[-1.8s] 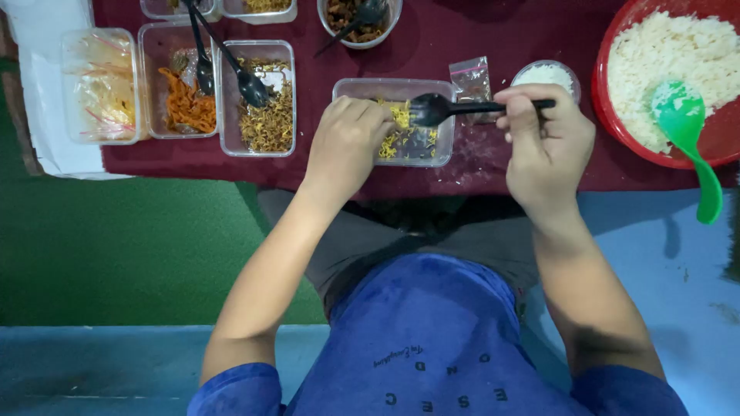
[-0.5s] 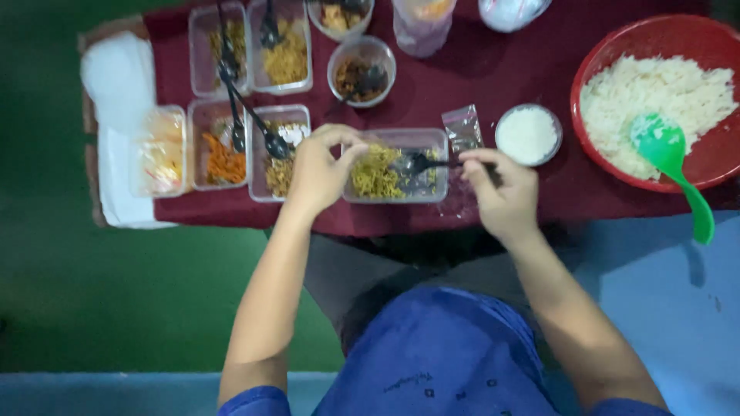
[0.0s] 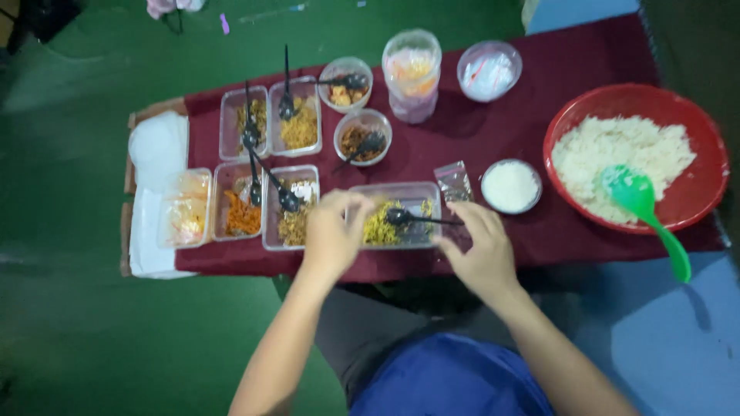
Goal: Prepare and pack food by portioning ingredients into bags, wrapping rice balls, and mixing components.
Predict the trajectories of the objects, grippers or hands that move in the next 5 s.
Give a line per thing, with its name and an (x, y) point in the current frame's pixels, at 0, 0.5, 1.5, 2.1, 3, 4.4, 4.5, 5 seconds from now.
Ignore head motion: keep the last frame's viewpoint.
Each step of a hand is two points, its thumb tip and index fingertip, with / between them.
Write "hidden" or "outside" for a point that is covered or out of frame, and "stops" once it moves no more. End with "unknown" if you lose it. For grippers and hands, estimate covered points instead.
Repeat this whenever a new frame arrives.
clear rectangular tub of yellow shreds: (394, 216) (394, 216) (394, 216) (394, 216) (397, 214) (205, 141) stops
small zip bag of yellow shreds: (382, 233) (419, 266) (418, 274) (412, 291) (501, 220) (458, 231) (453, 234) (416, 215)
left hand: (370, 205)/(371, 205) (417, 272)/(410, 263) (413, 279)/(413, 274) (408, 286)/(410, 289) (352, 216)/(354, 214) (193, 155)/(167, 159) (185, 153)/(126, 163) (345, 246)/(339, 237)
right hand: (434, 237)/(450, 205) (421, 266)/(420, 267) (421, 281)/(422, 268) (412, 298)/(416, 293) (533, 198)/(530, 197) (479, 217)/(478, 214) (472, 220)/(466, 217) (434, 204)/(433, 184)

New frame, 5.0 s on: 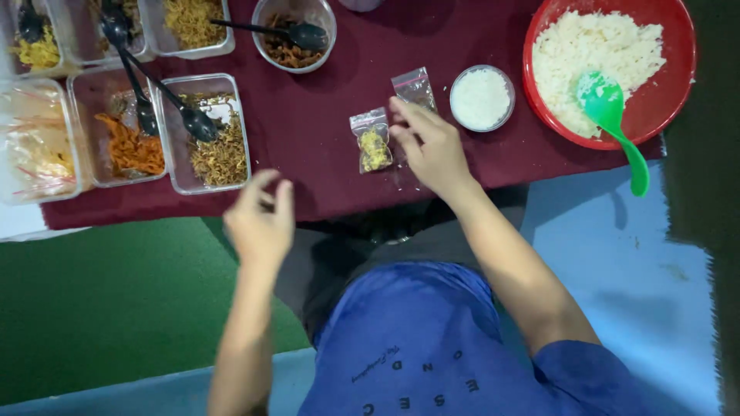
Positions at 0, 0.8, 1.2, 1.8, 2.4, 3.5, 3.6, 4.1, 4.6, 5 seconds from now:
small zip bag of yellow shreds: (371, 141) (377, 139) (362, 148) (348, 158) (344, 168) (353, 198) (350, 198) (351, 165) (378, 36) outside
small zip bag of brown food: (415, 92) (413, 116) (394, 142) (385, 150) (382, 158) (387, 187) (385, 189) (388, 158) (418, 36) outside
small clear plastic rice cup: (482, 98) (482, 98) (482, 98) (482, 98) (464, 127) (464, 203) (463, 203) (464, 177) (484, 61) (522, 12)
molded white rice ball: (481, 98) (481, 98) (481, 98) (481, 98) (463, 127) (464, 203) (461, 203) (463, 177) (483, 60) (519, 13)
left hand: (285, 184)/(276, 175) (382, 152)/(365, 144) (385, 157)/(379, 142) (383, 168)/(360, 150) (378, 179)/(358, 161) (385, 204)/(373, 188) (381, 207)/(369, 190) (382, 176)/(370, 158) (415, 60)/(400, 45) (394, 10)/outside
right hand: (392, 127)/(391, 100) (428, 139)/(428, 109) (398, 158)/(402, 143) (452, 139)/(526, 106) (443, 157)/(502, 106) (437, 235)/(505, 182) (436, 236)/(504, 182) (434, 211)/(506, 144) (455, 91)/(543, 2) (475, 48)/outside

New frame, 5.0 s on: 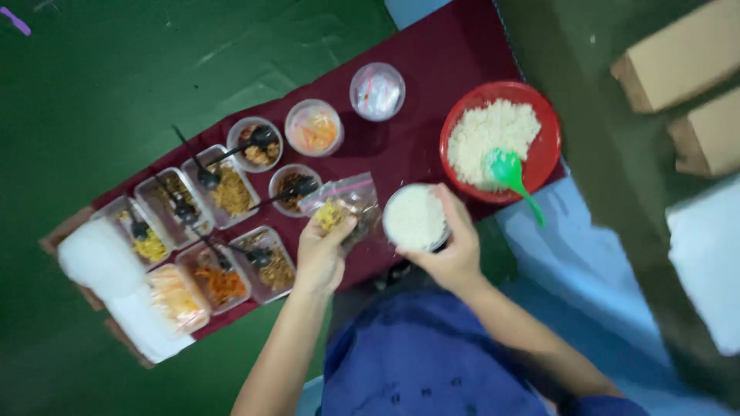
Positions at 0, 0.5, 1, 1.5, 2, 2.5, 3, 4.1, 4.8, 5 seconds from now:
small zip bag of yellow shreds: (327, 211) (327, 242) (482, 250) (685, 179) (694, 188) (725, 187) stops
small zip bag of brown food: (360, 203) (365, 258) (520, 285) (705, 208) (724, 214) outside stops
small clear plastic rice cup: (416, 218) (443, 282) (571, 336) outside outside outside outside stops
molded white rice ball: (415, 218) (441, 281) (572, 334) outside outside outside outside stops
brown cardboard clamshell box: (682, 55) (682, 55) (682, 55) (682, 55) (682, 55) (682, 55) (699, 115) outside outside outside
left hand: (356, 218)/(344, 204) (357, 263)/(347, 242) (501, 287)/(493, 253) (683, 209)/(681, 178) (693, 202)/(677, 182) (731, 172)/outside (737, 157)/outside outside (735, 35)/outside outside
right hand: (398, 250)/(445, 186) (407, 302)/(485, 274) (531, 334)/(626, 353) (732, 337)/outside outside outside (711, 220)/outside outside outside (736, 181)/outside

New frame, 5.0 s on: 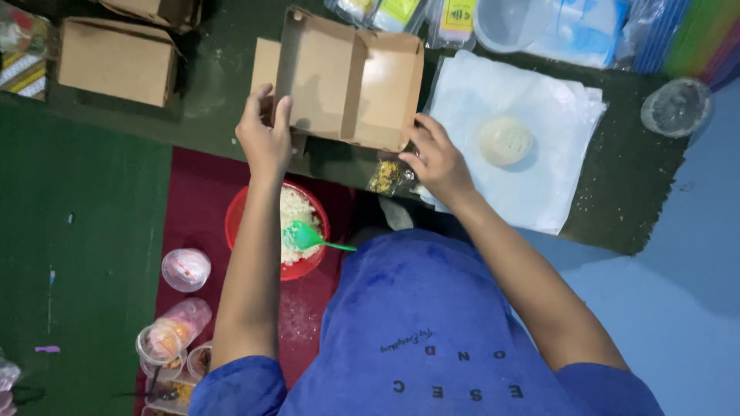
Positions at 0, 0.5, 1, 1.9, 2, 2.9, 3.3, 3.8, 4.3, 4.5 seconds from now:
small zip bag of yellow shreds: (385, 173) (385, 173) (386, 187) (400, 77) stops
small zip bag of brown food: (408, 174) (419, 169) (418, 173) (456, 156) (444, 126) (373, 73) stops
left hand: (287, 99)/(270, 87) (386, 180)/(365, 160) (383, 198)/(379, 187) (399, 103)/(384, 54) (408, 144)/(383, 128) (370, 159)/(381, 141) (491, 175)/(497, 129) (511, 169)/(523, 122) (506, 173)/(506, 119) (504, 173)/(510, 120)
right hand: (400, 153)/(405, 130) (422, 174)/(440, 155) (417, 178)/(427, 161) (450, 160)/(472, 135) (443, 130)/(465, 105) (513, 168)/(554, 141) (516, 178)/(551, 142) (513, 172)/(536, 133) (515, 172)/(536, 140) (513, 171)/(533, 141)

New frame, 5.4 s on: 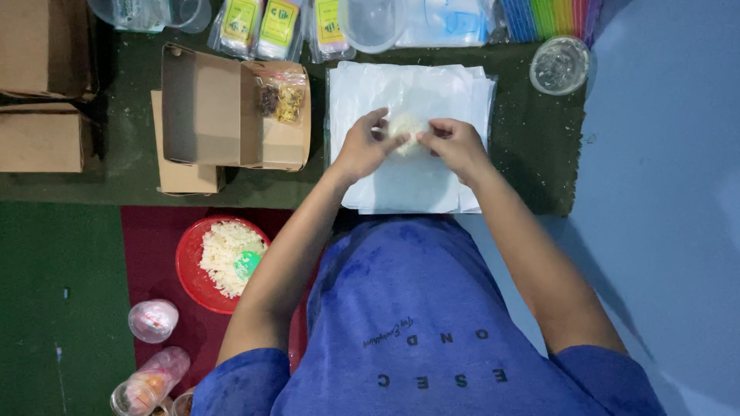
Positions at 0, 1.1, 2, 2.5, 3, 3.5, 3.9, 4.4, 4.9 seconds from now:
small clear plastic rice cup: (406, 133) (404, 133) (471, 171) (533, 148) stops
white wrapping paper sheet: (408, 138) (408, 138) (408, 138) (408, 138) (407, 139) (407, 119) (409, 118) (411, 113) (416, 111)
left hand: (408, 138)/(387, 113) (403, 133)/(384, 121) (428, 188)/(443, 179) (381, 206)/(380, 197) (377, 202)/(375, 203) (374, 166)/(377, 161) (381, 121)/(383, 119) (383, 109)/(381, 96) (394, 76)/(398, 78)
right hand: (417, 133)/(429, 125) (412, 131)/(424, 121) (474, 166)/(479, 149) (549, 151)/(566, 146) (406, 212)/(415, 179) (428, 175)/(423, 169) (442, 129)/(445, 124) (404, 166)/(398, 135) (411, 161)/(404, 133)

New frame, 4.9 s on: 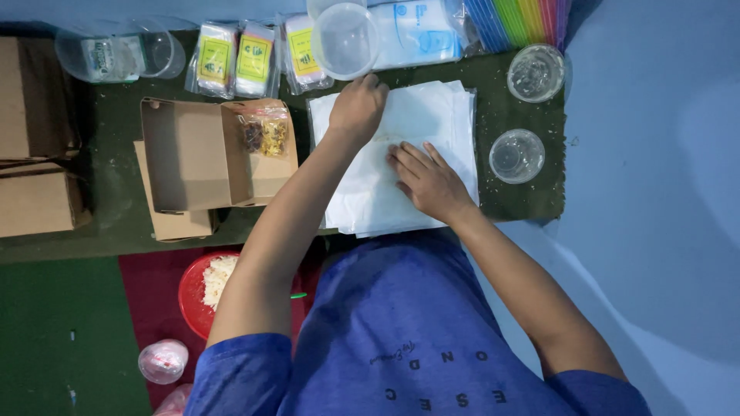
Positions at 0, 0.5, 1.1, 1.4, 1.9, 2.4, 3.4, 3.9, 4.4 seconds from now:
white wrapping paper sheet: (399, 129) (393, 133) (390, 136) (391, 135) (394, 137) (394, 137) (409, 145) (405, 151) (376, 147)
left hand: (374, 99)/(377, 100) (382, 151)/(384, 148) (384, 175)/(382, 174) (384, 182)/(383, 179) (362, 153)/(353, 133) (351, 156)/(338, 139) (391, 166)/(393, 138) (389, 183)/(387, 148) (373, 173)/(356, 134)
right hand: (400, 182)/(389, 157) (408, 165)/(407, 146) (431, 169)/(420, 155) (397, 180)/(383, 159) (401, 179)/(389, 165) (402, 178)/(390, 166) (398, 183)/(419, 185) (404, 188)/(417, 187) (372, 187)/(378, 163)

